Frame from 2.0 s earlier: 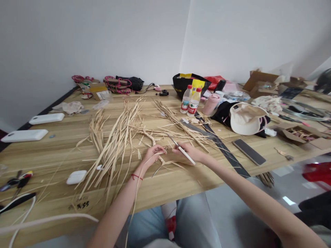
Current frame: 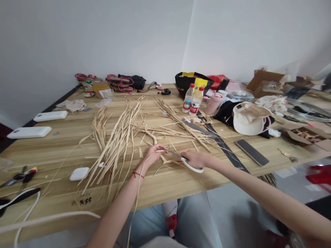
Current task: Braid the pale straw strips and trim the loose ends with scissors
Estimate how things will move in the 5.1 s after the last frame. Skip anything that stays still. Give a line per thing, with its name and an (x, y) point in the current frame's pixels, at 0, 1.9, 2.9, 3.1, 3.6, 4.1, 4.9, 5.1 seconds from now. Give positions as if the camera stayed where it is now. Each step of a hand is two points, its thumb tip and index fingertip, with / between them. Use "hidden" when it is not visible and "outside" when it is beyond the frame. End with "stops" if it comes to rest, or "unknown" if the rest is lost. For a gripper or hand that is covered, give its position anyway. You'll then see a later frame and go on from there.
white-handled scissors: (186, 162) (182, 160) (183, 163) (180, 174) (179, 168) (179, 167) stops
right hand: (179, 163)/(181, 163) (183, 169)/(183, 169) (179, 173)/(178, 172) (174, 180)/(177, 183) (172, 173)/(175, 176) unknown

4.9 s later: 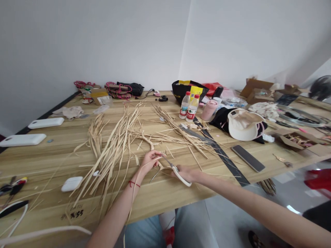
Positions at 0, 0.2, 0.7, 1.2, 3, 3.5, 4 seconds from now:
white-handled scissors: (177, 172) (177, 172) (177, 172) (168, 184) hidden hidden (182, 157)
right hand: (172, 175)/(175, 178) (173, 172)/(177, 173) (174, 173)/(177, 174) (161, 190)/(153, 185) unknown

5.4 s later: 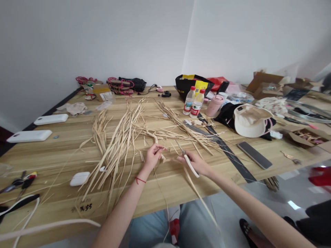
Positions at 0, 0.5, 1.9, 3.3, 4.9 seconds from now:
white-handled scissors: (189, 163) (180, 158) (181, 159) (193, 164) hidden
left hand: (164, 149)/(163, 149) (168, 154)/(168, 153) (168, 154)/(170, 154) (169, 154)/(171, 153) (168, 154)/(171, 151)
right hand: (180, 158)/(183, 161) (172, 155)/(171, 156) (176, 156)/(176, 155) (185, 170)/(188, 170) unknown

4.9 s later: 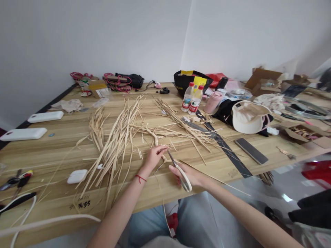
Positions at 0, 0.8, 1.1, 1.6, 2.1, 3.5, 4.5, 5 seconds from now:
white-handled scissors: hidden (178, 171) (178, 171) (177, 170) (181, 174) (189, 149) (194, 151) (194, 151)
left hand: (166, 150)/(169, 148) (166, 150)/(168, 148) (166, 151)/(168, 148) (166, 150)/(168, 148) (165, 149)/(168, 149) (165, 147)/(167, 148) (164, 147)/(164, 152) (166, 148)/(164, 154)

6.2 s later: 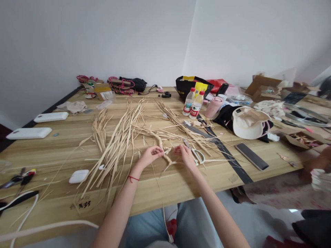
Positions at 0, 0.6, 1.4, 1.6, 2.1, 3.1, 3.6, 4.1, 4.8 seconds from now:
white-handled scissors: (196, 154) (192, 155) (179, 166) (176, 165) (175, 163) (196, 157) stops
braided pale straw piece: (162, 149) (160, 150) (159, 150) (160, 150) (159, 150) (158, 148) (149, 139) (160, 130) (162, 131)
left hand: (164, 153)/(163, 152) (162, 154)/(162, 154) (160, 152)/(161, 152) (160, 152)/(161, 152) (162, 152)/(162, 153) (148, 145)/(147, 146) (152, 139)/(151, 140) (158, 126)/(157, 126) (151, 119)/(152, 115)
right hand: (180, 145)/(177, 149) (193, 158)/(193, 152) (180, 170)/(177, 162) (177, 168)/(175, 162) (175, 164)/(172, 162) (177, 160)/(176, 160) (164, 167)/(163, 161) (195, 133)/(201, 124) (180, 132)/(178, 133)

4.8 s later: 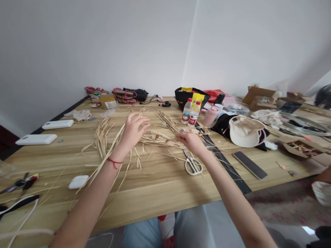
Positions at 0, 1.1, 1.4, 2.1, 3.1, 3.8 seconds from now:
braided pale straw piece: (160, 138) (161, 120) (164, 131) (166, 139) (169, 143) (170, 145)
left hand: (150, 127)/(151, 123) (151, 123)/(151, 123) (152, 130)/(153, 129) (159, 140)/(160, 138) (161, 144)/(162, 143) (162, 148)/(164, 144)
right hand: (177, 140)/(175, 140) (174, 163)/(177, 154) (176, 162)/(178, 154) unknown

